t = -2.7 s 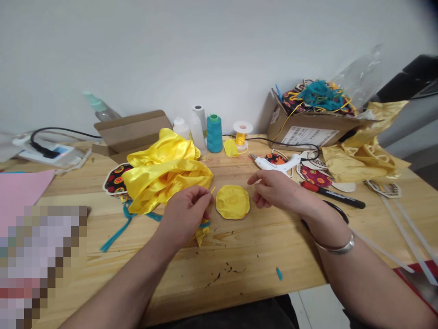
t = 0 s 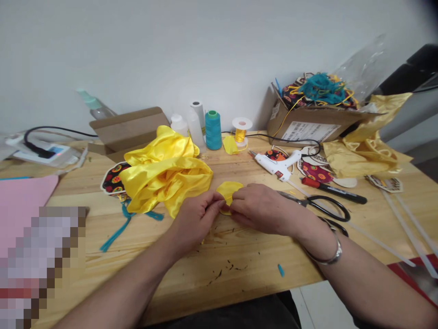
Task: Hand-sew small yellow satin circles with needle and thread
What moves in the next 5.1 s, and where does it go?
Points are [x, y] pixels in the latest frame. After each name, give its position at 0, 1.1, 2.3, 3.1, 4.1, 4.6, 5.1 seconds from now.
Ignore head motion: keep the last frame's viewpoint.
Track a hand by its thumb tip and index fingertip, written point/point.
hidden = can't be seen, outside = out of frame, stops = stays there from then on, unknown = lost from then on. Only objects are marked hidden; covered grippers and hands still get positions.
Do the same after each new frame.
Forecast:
white hot glue gun: [276, 165] [276, 165] [273, 165] [269, 162] [283, 156] stops
black scissors: [318, 206] [318, 206] [318, 206] [318, 206] [313, 209] [324, 215] [326, 156]
right hand: [234, 210]/[238, 214] [238, 205]/[238, 210] [283, 167]/[279, 166] [274, 157]/[277, 165] [312, 199]/[310, 197] [337, 220]/[317, 203] [327, 158]/[326, 161]

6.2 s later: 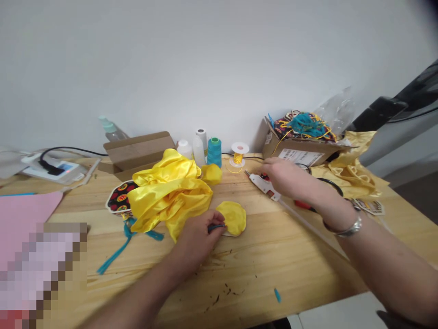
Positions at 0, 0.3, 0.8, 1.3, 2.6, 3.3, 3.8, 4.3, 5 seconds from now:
white hot glue gun: [264, 186] [265, 186] [284, 185] [371, 113] [266, 247] [269, 245] stops
right hand: [268, 178]/[259, 177] [274, 183]/[264, 184] [289, 192]/[276, 185] [344, 131]/[325, 123] [259, 267]/[266, 248] [263, 261]/[272, 246] [260, 258]/[271, 246] [259, 258]/[271, 245] [263, 258]/[275, 246]

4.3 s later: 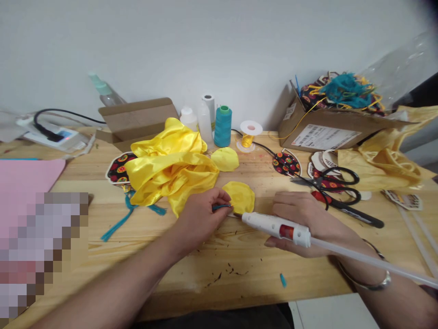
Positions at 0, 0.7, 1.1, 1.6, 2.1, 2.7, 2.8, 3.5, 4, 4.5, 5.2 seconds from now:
white hot glue gun: [278, 228] [280, 231] [278, 230] [278, 228] [307, 234] [271, 181] [268, 181] [277, 171] [282, 173] [290, 171] [290, 171]
right hand: [266, 243]/[280, 230] [270, 243]/[284, 231] [267, 244]/[281, 233] [266, 242]/[281, 230] [310, 269]/[298, 246] [252, 198]/[255, 197] [253, 195]/[257, 193] [278, 185]/[280, 180] [296, 171]/[280, 164] [256, 212]/[252, 218] [243, 212]/[243, 218]

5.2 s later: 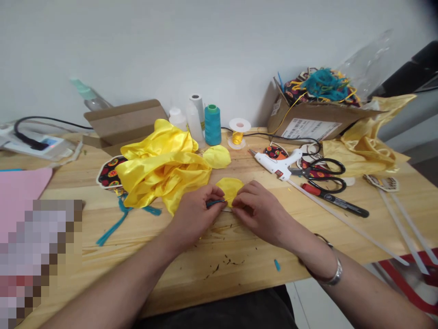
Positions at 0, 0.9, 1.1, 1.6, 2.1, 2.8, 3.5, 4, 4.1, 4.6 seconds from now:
teal and yellow fabric strip: [213, 203] hidden hidden hidden hidden [225, 216] stops
left hand: [224, 202]/[225, 197] [222, 210]/[225, 210] [222, 219]/[226, 219] [224, 221]/[227, 223] [226, 217]/[228, 218] [228, 215]/[223, 220] [229, 219]/[225, 217] [222, 220]/[227, 210] stops

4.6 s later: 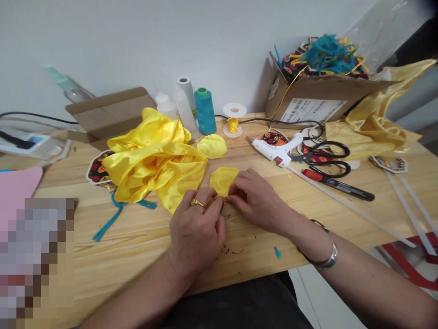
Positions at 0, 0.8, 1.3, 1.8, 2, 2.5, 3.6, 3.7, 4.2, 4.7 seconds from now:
left hand: [217, 211]/[224, 199] [214, 207]/[224, 199] [214, 209]/[223, 198] [213, 209]/[221, 199] [211, 209]/[221, 196] [214, 210]/[225, 202] [212, 208]/[219, 198] [211, 208]/[218, 195] [203, 202]/[208, 176] [203, 208]/[208, 183]
right hand: [230, 196]/[233, 198] [231, 197]/[240, 196] [231, 197]/[239, 194] [227, 198]/[232, 199] [229, 192]/[235, 192] [232, 197]/[237, 195] [223, 236]/[227, 216] [224, 231]/[222, 206] [259, 175]/[248, 164] [262, 175]/[251, 160]

